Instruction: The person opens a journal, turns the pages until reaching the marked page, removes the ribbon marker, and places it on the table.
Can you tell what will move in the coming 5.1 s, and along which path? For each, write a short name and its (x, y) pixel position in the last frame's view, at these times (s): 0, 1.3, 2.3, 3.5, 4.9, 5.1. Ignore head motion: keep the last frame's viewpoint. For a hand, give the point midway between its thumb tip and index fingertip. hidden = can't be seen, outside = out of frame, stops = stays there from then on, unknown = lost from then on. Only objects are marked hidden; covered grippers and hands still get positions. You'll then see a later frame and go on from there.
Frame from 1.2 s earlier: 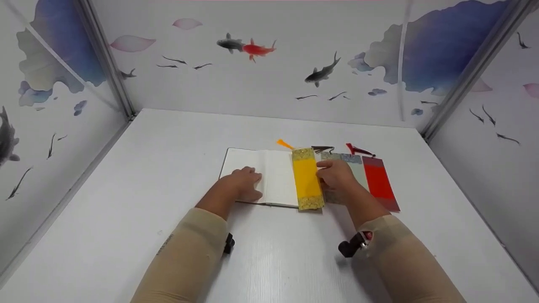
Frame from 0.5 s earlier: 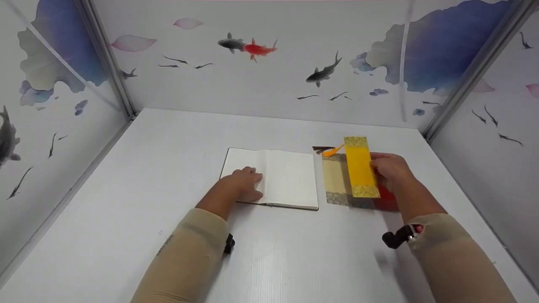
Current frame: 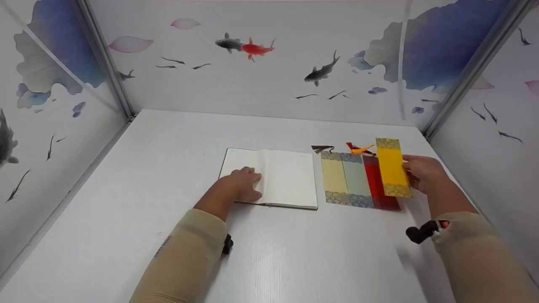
yellow bookmark with orange tassel: (392, 167) (405, 185) stops
right hand: (407, 162) (419, 176) (385, 167) (294, 181) unknown

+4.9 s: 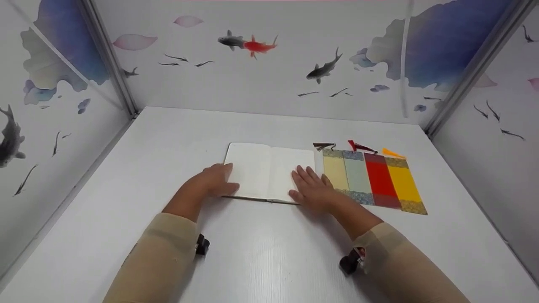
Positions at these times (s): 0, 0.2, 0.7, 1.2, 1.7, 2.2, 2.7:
gray-covered journal with blank pages: (269, 173) (270, 172) (270, 171) (277, 171) (284, 172) (290, 170) (293, 170)
left hand: (238, 174) (240, 173) (246, 156) (261, 152) (279, 151) (297, 156) (295, 155)

